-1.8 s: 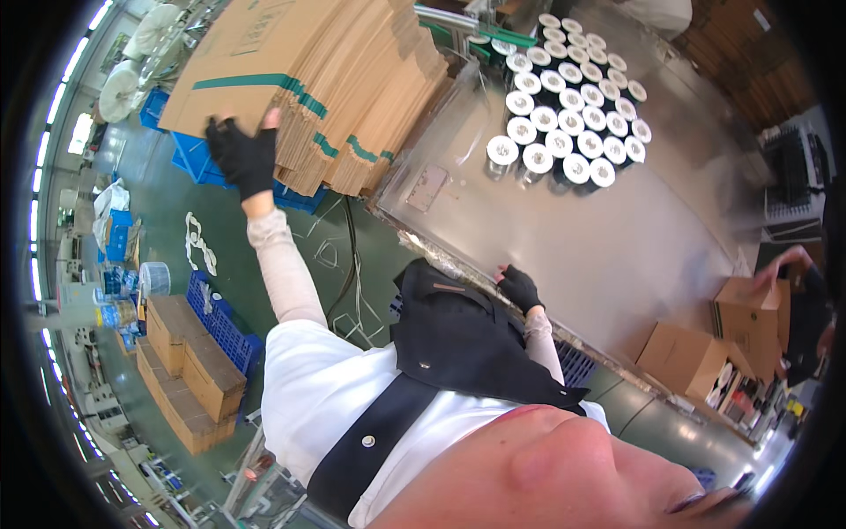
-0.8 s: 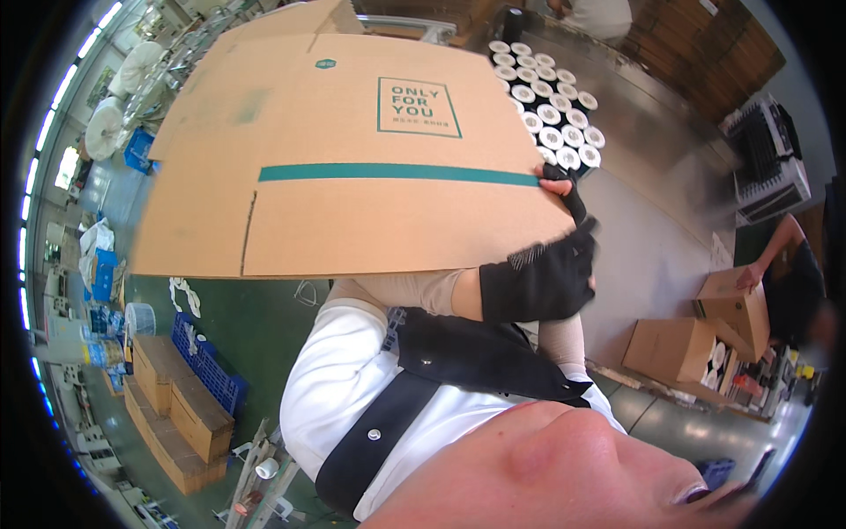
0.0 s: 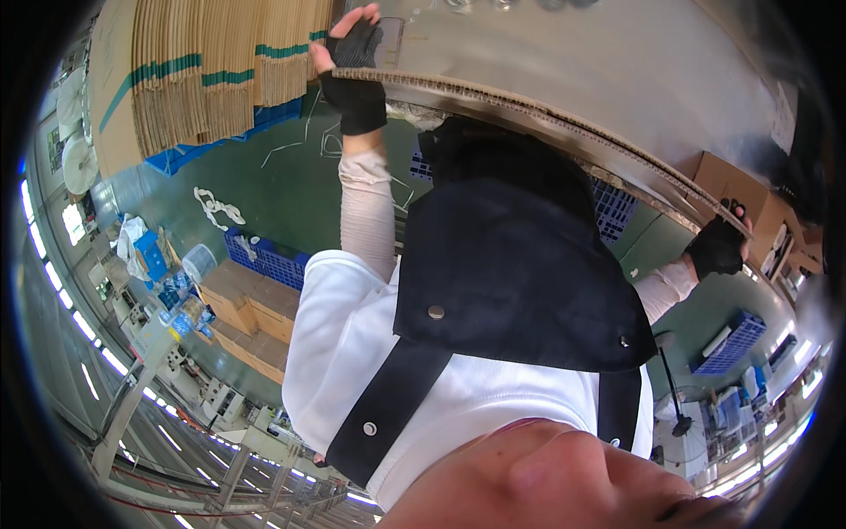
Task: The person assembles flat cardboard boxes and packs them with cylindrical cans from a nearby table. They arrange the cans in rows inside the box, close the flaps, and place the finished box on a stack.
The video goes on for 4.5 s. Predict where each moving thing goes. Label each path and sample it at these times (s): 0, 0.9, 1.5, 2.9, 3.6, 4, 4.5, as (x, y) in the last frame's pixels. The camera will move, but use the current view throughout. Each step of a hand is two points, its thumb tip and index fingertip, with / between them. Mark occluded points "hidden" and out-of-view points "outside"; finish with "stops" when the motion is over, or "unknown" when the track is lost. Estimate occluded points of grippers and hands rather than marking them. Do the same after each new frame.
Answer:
cardboard box with green stripe: (549, 126) (582, 120) (598, 72) (519, 50) (575, 60) (560, 74) (604, 111)
left hand: (309, 44)/(357, 16) (425, 27)/(417, 10) (534, 104)/(506, 50) (361, 10)/(366, 1) (497, 5)/outside (424, 37)/(429, 48) (569, 57)/(561, 8)
right hand: (750, 238)/(750, 219) (740, 194)/(758, 166) (699, 62)/(729, 66) (645, 146)/(641, 133) (601, 100)/(586, 67) (720, 132)/(727, 125) (722, 132)/(715, 126)

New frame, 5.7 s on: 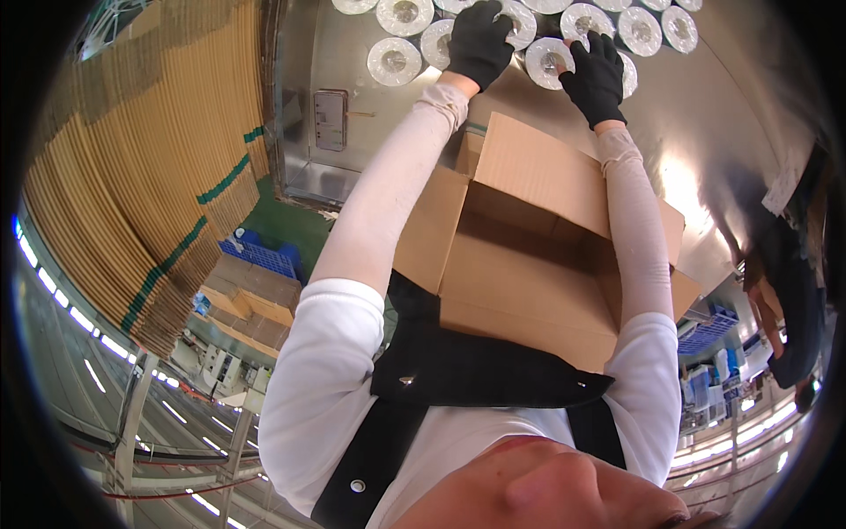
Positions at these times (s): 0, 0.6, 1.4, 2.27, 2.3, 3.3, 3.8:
pair of blue spools with white ends: (492, 22) (490, 23) (525, 218) (500, 211) stops
pair of blue spools with white ends: (571, 48) (606, 71) (562, 235) (534, 212) stops
pair of blue spools with white ends: (418, 53) (418, 53) (418, 53) (428, 37) (432, 36) (565, 221) (558, 239)
pair of blue spools with white ends: (628, 53) (628, 53) (628, 53) (630, 70) (633, 70) (597, 245) (585, 245)
left hand: (505, 35)/(510, 27) (493, 15)/outside (538, 228)/(541, 200) (436, 33)/(418, 14) (433, 33)/(412, 15) (577, 240)/(580, 225) (415, 76)/(432, 61)
right hand: (564, 63)/(570, 40) (636, 82)/(642, 63) (552, 226)/(555, 208) (627, 75)/(635, 55) (630, 77)/(640, 59) (591, 265)/(589, 255) (599, 31)/(610, 9)

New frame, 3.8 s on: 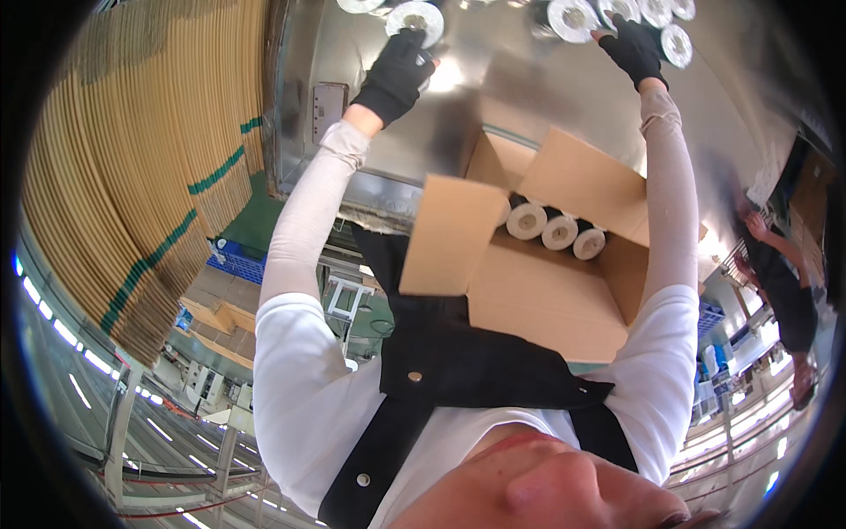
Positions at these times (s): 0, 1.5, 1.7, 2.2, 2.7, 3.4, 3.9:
pair of blue spools with white ends: (412, 20) (487, 220) stops
pair of blue spools with white ends: (592, 16) (528, 231) stops
pair of blue spools with white ends: hidden hidden (416, 6) outside (368, 95) (561, 224) (577, 235)
pair of blue spools with white ends: hidden outside outside outside (526, 27) (630, 321) (614, 246)
left hand: (421, 72)/(440, 57) (502, 256)/(506, 242) (458, 117)/(469, 88) outside (358, 126)/(333, 108) (570, 231)/(576, 217) (389, 72)/(384, 57)
right hand: (596, 33)/(605, 12) (513, 234)/(511, 224) (527, 263)/(515, 239) outside (519, 29)/(524, 11) (630, 339)/(639, 322) (656, 164)/(648, 150)

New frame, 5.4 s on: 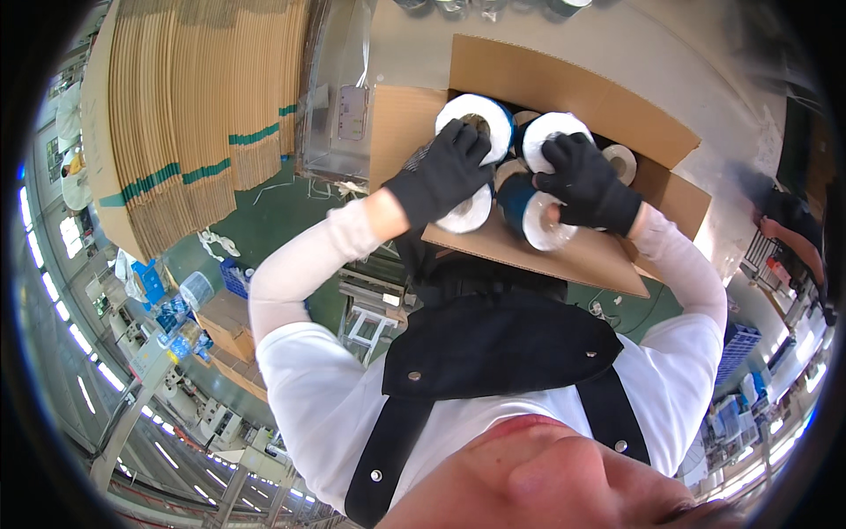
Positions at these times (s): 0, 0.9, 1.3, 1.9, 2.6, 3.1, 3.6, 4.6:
cardboard box with green stripe: (535, 165) (535, 165) (535, 165) (535, 165) (535, 165) (554, 190) (595, 203) (578, 200)
pair of blue spools with white ends: (469, 161) (484, 138) (484, 138) (484, 138) (484, 138) (484, 138) (484, 138) hidden
pair of blue spools with white ends: (549, 179) (544, 151) stops
pair of blue spools with white ends: hidden (456, 0) (442, 8) (606, 214) (588, 188) stops
pair of blue spools with white ends: hidden outside outside (726, 223) (634, 210) (631, 210) (631, 210) hidden
left hand: (473, 180)/(486, 168) (454, 11)/outside (450, 17)/(457, 2) (571, 221)/(602, 218) (554, 192)/(578, 161) (357, 125)/(331, 128) (454, 181)/(423, 142) (497, 249)/(498, 183)
right hand: (552, 208)/(544, 186) (511, 1)/outside outside (756, 221)/(773, 214) (641, 215)/(654, 195) (677, 236)/(672, 221) (704, 229)/(699, 206) (639, 141)/(657, 113)

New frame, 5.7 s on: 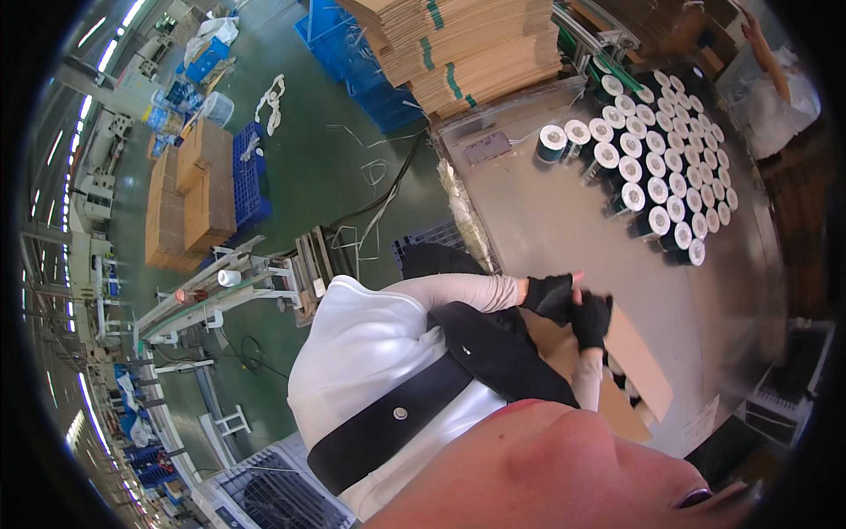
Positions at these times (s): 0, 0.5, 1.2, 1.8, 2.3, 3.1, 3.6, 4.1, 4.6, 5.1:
cardboard box with green stripe: (601, 364) (639, 469) stops
cardboard box with green stripe: hidden hidden (449, 55) (576, 287) (589, 327) (620, 324) (607, 298) (595, 289) (593, 290) (614, 302)
left hand: (584, 282)/(589, 295) outside (567, 85)/(564, 83) (550, 262)/(558, 247) (554, 204)/(537, 180) (539, 234)/(564, 217) (565, 256)/(565, 235) (589, 226)/(606, 203) (553, 203)/(549, 200) (606, 258)/(611, 210)
right hand: (573, 299)/(582, 296) (621, 425)/(626, 434) (620, 268)/(654, 255) (619, 407)/(629, 402) (654, 444)/(657, 440) (644, 379)/(663, 381) (666, 339)/(661, 340) (640, 380)/(641, 370) (661, 391)/(667, 383) (571, 291)/(576, 275)

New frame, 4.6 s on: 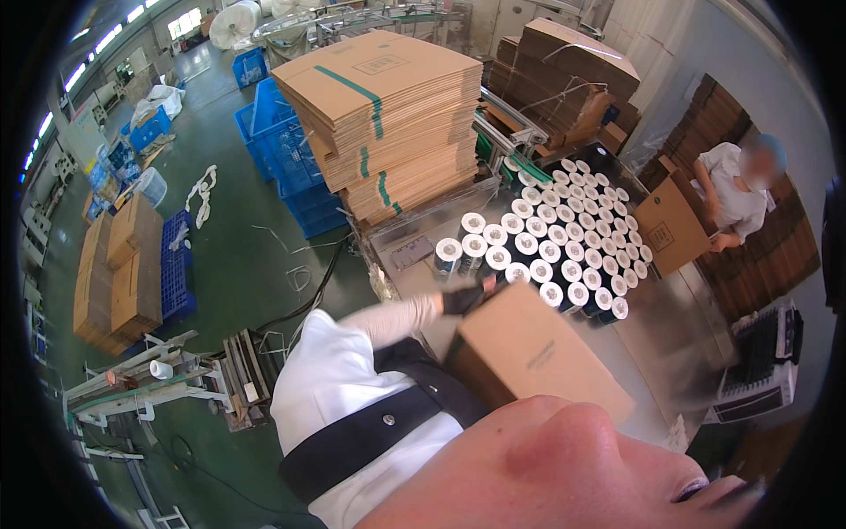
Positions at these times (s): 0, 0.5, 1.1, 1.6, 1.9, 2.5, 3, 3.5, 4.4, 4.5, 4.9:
cardboard box with green stripe: (535, 357) (557, 359) (528, 367) (507, 345) (503, 331) (480, 366) (493, 369) stops
pair of blue spools with white ends: hidden hidden hidden hidden hidden (528, 279) (513, 282) (523, 271) (466, 330) stops
pair of blue spools with white ends: hidden hidden hidden hidden hidden (569, 295) (565, 305) (562, 335) (475, 354) (482, 342) (491, 342)
left hand: (484, 294)/(480, 292) (540, 331)/(539, 290) (476, 328)/(477, 316) (480, 344)/(507, 312) (504, 311)/(502, 298) (521, 316)/(512, 313) (510, 296)/(519, 287) (515, 262)/(512, 251) (514, 306)/(518, 313) (511, 280)/(516, 287) (476, 277)/(485, 267)
right hand: (622, 422)/(625, 415) (515, 362)/(517, 349) (598, 421)/(613, 419) (584, 408)/(606, 409) (555, 369)/(573, 352) (546, 351)/(549, 357) (552, 313)/(565, 305) (570, 336)/(579, 340) (475, 347)/(481, 341) (476, 340)/(479, 333) (540, 279)/(541, 270)

